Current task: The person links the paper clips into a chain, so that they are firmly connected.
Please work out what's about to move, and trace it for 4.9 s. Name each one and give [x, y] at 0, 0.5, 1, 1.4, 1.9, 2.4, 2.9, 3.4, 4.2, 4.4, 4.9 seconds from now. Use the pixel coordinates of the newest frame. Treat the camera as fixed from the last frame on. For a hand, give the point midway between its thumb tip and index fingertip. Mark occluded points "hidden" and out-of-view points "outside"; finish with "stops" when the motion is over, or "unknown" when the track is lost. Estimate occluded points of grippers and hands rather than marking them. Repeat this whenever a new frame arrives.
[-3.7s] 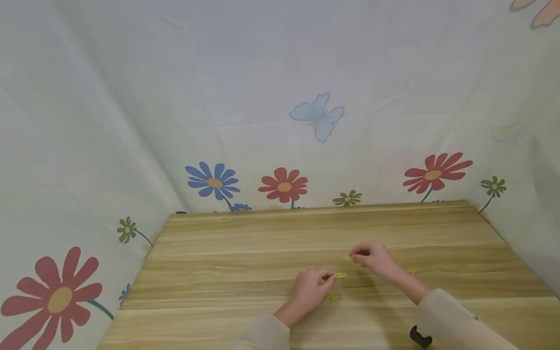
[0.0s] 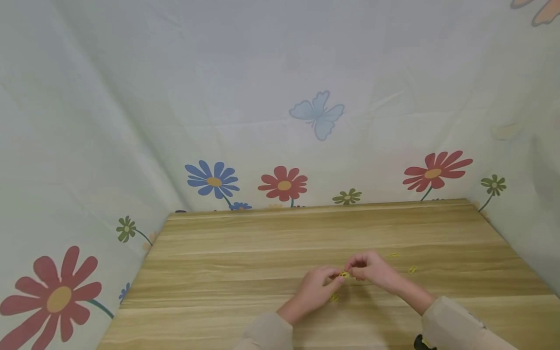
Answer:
left hand: [337, 273] [336, 277] [336, 281] [333, 279] [327, 273] stops
right hand: [340, 269] [341, 272] [340, 275] [345, 273] [370, 261] [394, 257] [404, 262] [403, 268] [392, 268] stops

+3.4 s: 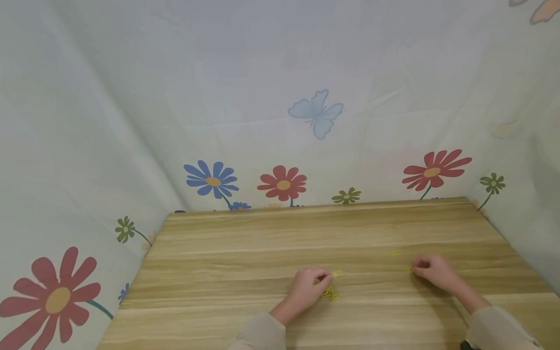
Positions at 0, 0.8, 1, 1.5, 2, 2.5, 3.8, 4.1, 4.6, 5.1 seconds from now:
yellow paper clip: [409, 269] [403, 272] [403, 274] [404, 273] [399, 271] [386, 263] [353, 270] [349, 272] [344, 275] [343, 276]
right hand: [403, 267] [391, 267] [392, 268] [394, 270] [393, 268] [381, 262] [350, 267] [345, 270] [340, 272] [340, 273]

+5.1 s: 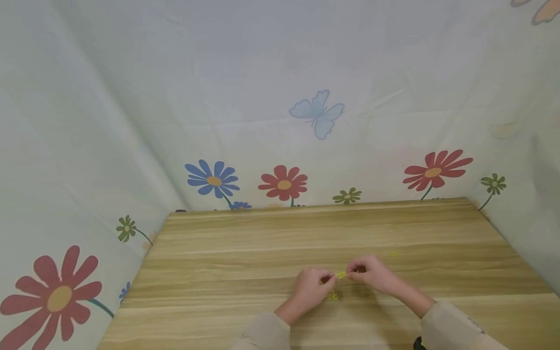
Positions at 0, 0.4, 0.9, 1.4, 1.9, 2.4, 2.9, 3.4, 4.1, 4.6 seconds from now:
right hand: [340, 273] [341, 274] [342, 274] [342, 271] [343, 268] [342, 266] [342, 268] [344, 271] [344, 273] [357, 257]

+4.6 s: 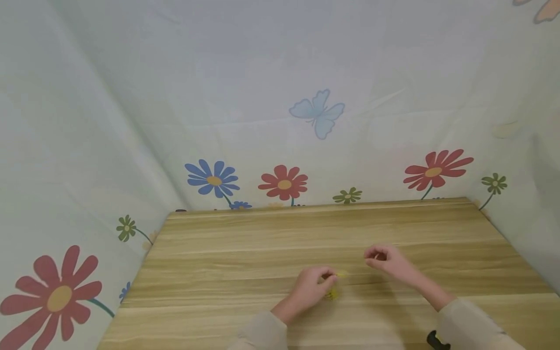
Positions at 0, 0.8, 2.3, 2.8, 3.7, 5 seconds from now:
yellow paper clip: [341, 274] [326, 260] [321, 265] [322, 266] [323, 266] [331, 268]
yellow paper clip: hidden hidden [391, 253] [392, 253] [391, 252] [358, 253]
left hand: [331, 274] [317, 260] [312, 267] [312, 268] [313, 268] [322, 270]
right hand: [357, 257] [382, 243] [382, 250] [383, 252] [384, 250] [352, 247]

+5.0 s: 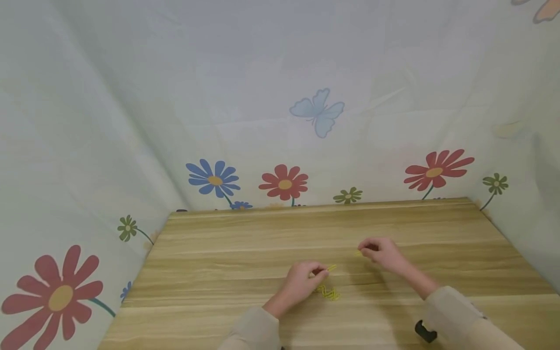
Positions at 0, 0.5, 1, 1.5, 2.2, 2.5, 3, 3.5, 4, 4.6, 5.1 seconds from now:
yellow paper clip: [359, 253] [344, 261] [339, 265] stops
right hand: [352, 247] [340, 254] [334, 258] [332, 260] stops

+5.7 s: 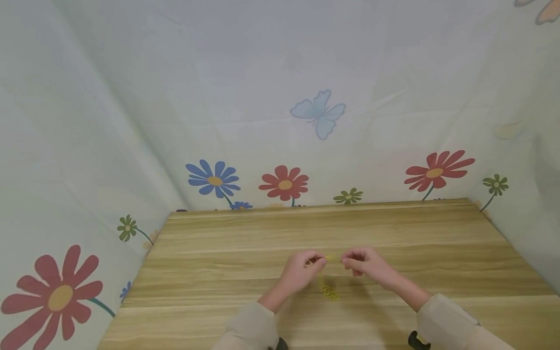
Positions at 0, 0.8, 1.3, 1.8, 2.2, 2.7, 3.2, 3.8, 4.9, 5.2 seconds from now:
yellow paper clip chain: [328, 289] [306, 286] [297, 287] [296, 287] [297, 288] [298, 287] [299, 288] [298, 288] [302, 290] [306, 291]
yellow paper clip: [331, 258] [290, 253] [279, 258] [280, 267] [282, 269] [283, 271] [285, 271] [286, 272] [295, 272] [301, 271]
left hand: [320, 257] [283, 252] [271, 259] [272, 268] [275, 269] [276, 270] [277, 272] [278, 271] [287, 272] [294, 271]
right hand: [335, 259] [342, 264] [336, 274] [331, 282] [324, 282] [318, 291] [317, 294] [318, 297] [317, 285] [319, 276]

